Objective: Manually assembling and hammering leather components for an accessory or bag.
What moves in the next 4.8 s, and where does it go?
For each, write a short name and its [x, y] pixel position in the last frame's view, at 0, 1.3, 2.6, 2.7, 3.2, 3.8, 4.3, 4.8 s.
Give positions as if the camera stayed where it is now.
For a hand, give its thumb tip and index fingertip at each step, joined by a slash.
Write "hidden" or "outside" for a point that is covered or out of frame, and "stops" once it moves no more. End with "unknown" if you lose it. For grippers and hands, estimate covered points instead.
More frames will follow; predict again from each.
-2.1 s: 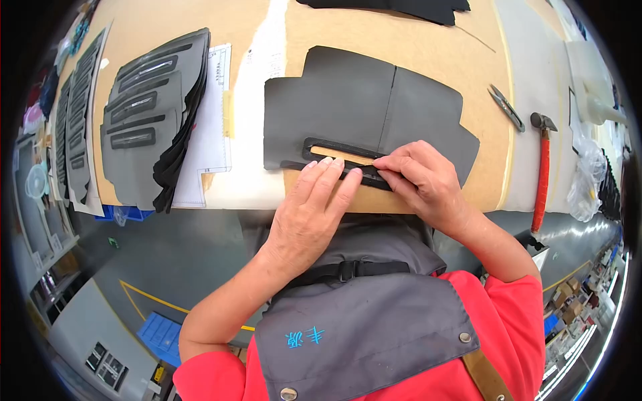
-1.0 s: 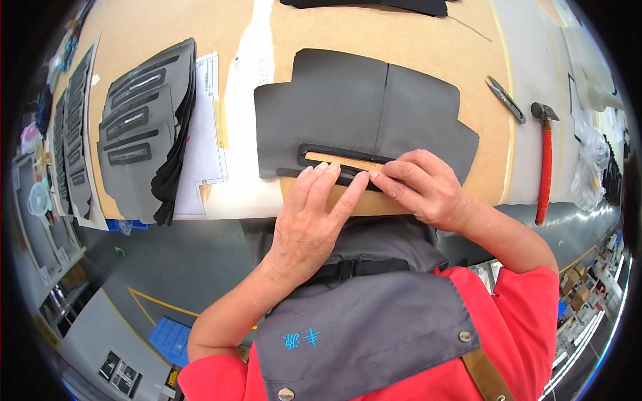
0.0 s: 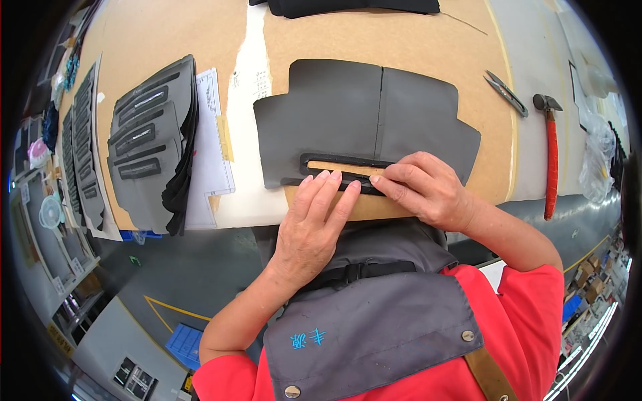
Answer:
left hand: [334, 210]/[353, 183] [331, 204]/[351, 177] [335, 196]/[354, 166] [339, 192]/[360, 165] [339, 203]/[362, 178] [334, 207]/[365, 181] stops
right hand: [398, 193]/[378, 177] [367, 166]/[370, 161] [394, 173]/[388, 165] [394, 172]/[387, 165] [405, 191]/[384, 176] [399, 195]/[384, 180] stops

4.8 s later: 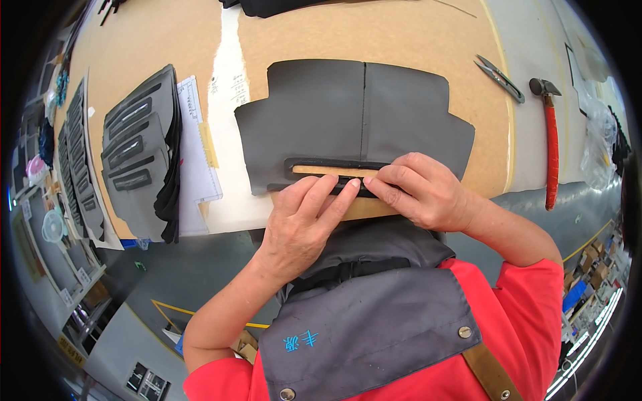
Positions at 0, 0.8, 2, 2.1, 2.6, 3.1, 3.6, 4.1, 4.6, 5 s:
gray leather panel with open slot and black face: [355, 127] [355, 128] [337, 125] [338, 125] [338, 125] [338, 124] [342, 125] [343, 125] [355, 119] [359, 119]
left hand: [324, 205]/[353, 183] [320, 202]/[352, 181] [326, 206]/[340, 175] [327, 207]/[343, 176] [336, 208]/[354, 178] [347, 212]/[364, 183] [360, 212]/[377, 184] [362, 216]/[380, 189] [377, 211]/[395, 179] [318, 195]/[341, 162]
right hand: [394, 194]/[371, 177] [395, 188]/[378, 179] [383, 183]/[367, 174] [385, 183]/[366, 178] [393, 183]/[373, 174] [400, 191]/[385, 181] [405, 195]/[396, 190] [415, 196]/[401, 190] [412, 176]/[400, 163] [393, 172]/[365, 158]

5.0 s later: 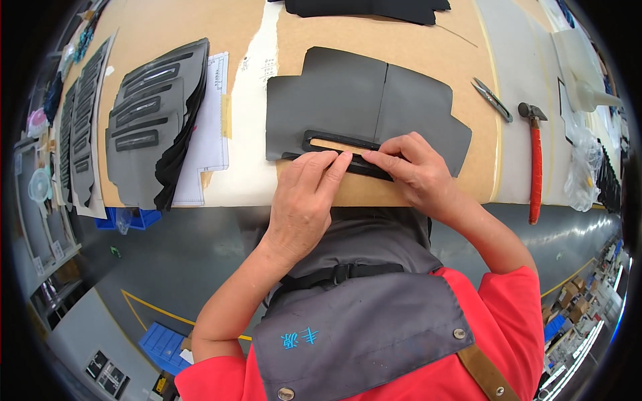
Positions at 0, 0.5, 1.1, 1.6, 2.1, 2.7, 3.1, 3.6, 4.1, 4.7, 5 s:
red-handled hammer: [537, 158] [537, 158] [537, 158] [537, 158] [537, 158] [537, 158] [537, 158] [538, 143] [444, 174] [432, 167] [439, 171]
left hand: [320, 182]/[346, 152] [316, 188]/[352, 159] [325, 192]/[351, 162] [326, 194]/[353, 165] [314, 193]/[356, 165] [322, 194]/[354, 165] [310, 195]/[354, 165] [317, 189]/[362, 157] [325, 171]/[333, 151] [330, 173]/[337, 153] [330, 175]/[338, 156]
right hand: [391, 171]/[369, 152] [393, 180]/[373, 157] [392, 185]/[372, 160] [392, 186]/[373, 162] [397, 183]/[377, 162] [395, 186]/[374, 165] [467, 136]/[464, 113] [531, 138]/[534, 136] [435, 177]/[418, 141] [419, 165]/[390, 134] [428, 169]/[409, 135]

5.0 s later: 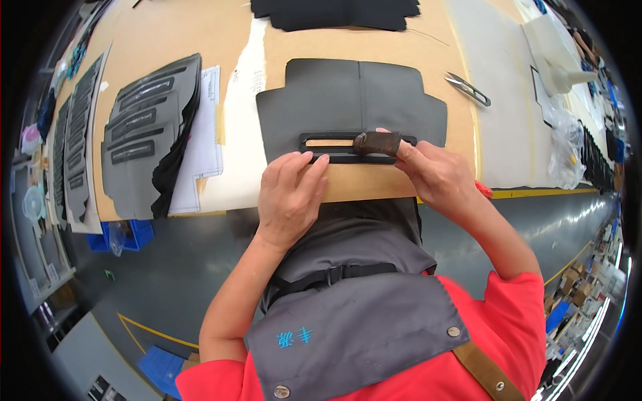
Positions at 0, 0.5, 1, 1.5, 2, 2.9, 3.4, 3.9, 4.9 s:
gray leather panel with open slot and black face: [352, 113] [352, 114] [350, 115] [352, 114] [359, 113] [354, 112] [356, 100] [334, 0] [334, 0]
red-handled hammer: [419, 160] [463, 170] [451, 161] [410, 145] [417, 164] [515, 141] stops
metal thread snips: [468, 89] [468, 89] [468, 89] [468, 89] [468, 89] [461, 71] [482, 77] stops
gray leather panel with closed slit: [139, 170] [139, 170] [139, 170] [139, 170] [139, 170] [139, 170] [139, 170] [139, 170] [119, 183]
left hand: [319, 177]/[325, 158] [315, 178]/[322, 159] [312, 180]/[321, 159] [313, 175]/[319, 162] [319, 177]/[323, 165] [284, 166]/[309, 143] [261, 101]/[270, 61] outside [308, 202]/[310, 187]
right hand: [410, 162]/[389, 131] [442, 172]/[437, 142] [421, 161]/[412, 125] [394, 147]/[376, 111] [396, 163]/[382, 131] [455, 89]/[459, 74] [442, 119]/[436, 84] outside [115, 157]/[114, 144]

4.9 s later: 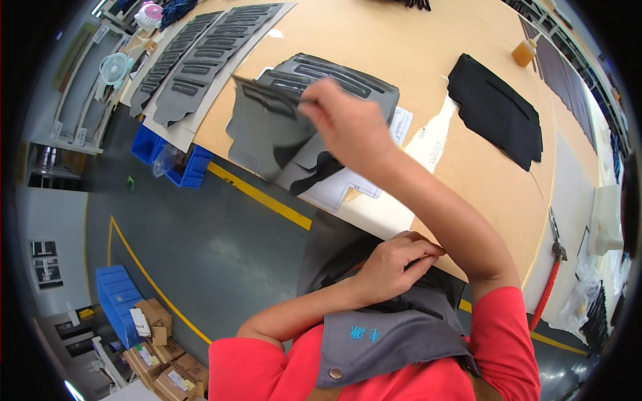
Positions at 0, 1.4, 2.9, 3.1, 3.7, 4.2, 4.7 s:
gray leather panel with closed slit: [273, 130] [463, 241] [457, 232] [454, 231] [451, 229] stops
left hand: [430, 258]/[438, 249] [442, 216]/[454, 185] [442, 193]/[455, 165] [446, 190]/[454, 168] [453, 194]/[461, 175] [457, 204]/[466, 184] [462, 209]/[474, 192]
right hand: [303, 110]/[311, 99] [466, 187]/[465, 181] [468, 187]/[467, 174] [469, 189]/[464, 176] [472, 201]/[470, 184] [475, 205]/[474, 193] [481, 214]/[481, 204]

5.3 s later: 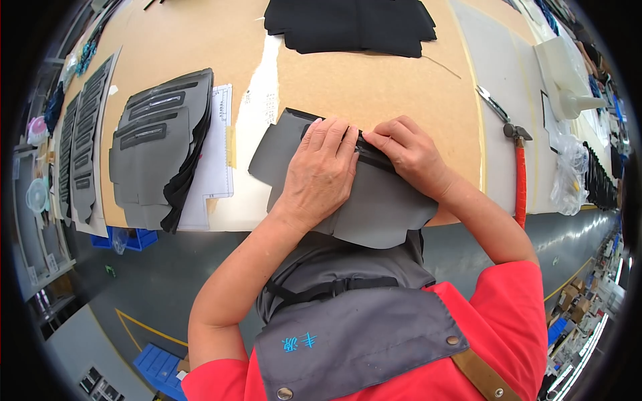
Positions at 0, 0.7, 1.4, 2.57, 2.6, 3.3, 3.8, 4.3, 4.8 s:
metal thread snips: [493, 104] [493, 104] [493, 104] [493, 104] [493, 104] [493, 104] [493, 104] [493, 104] [487, 84]
gray leather panel with closed slit: [346, 179] [342, 180] [340, 180] [337, 187] [337, 186] [366, 178] [366, 171] stops
left hand: [353, 155]/[355, 127] [354, 159]/[360, 134] [365, 169]/[371, 140] [390, 187]/[403, 160] [390, 188]/[403, 161] [335, 136]/[330, 123] [337, 135]/[332, 142] [334, 151]/[335, 156] [333, 151]/[333, 151]
right hand: [384, 148]/[370, 133] [391, 154]/[375, 138] [398, 165]/[383, 152] [427, 178]/[415, 165] [427, 178]/[415, 166] [386, 165]/[383, 160] [378, 181]/[377, 169] [360, 190]/[373, 178] [487, 92]/[484, 87]

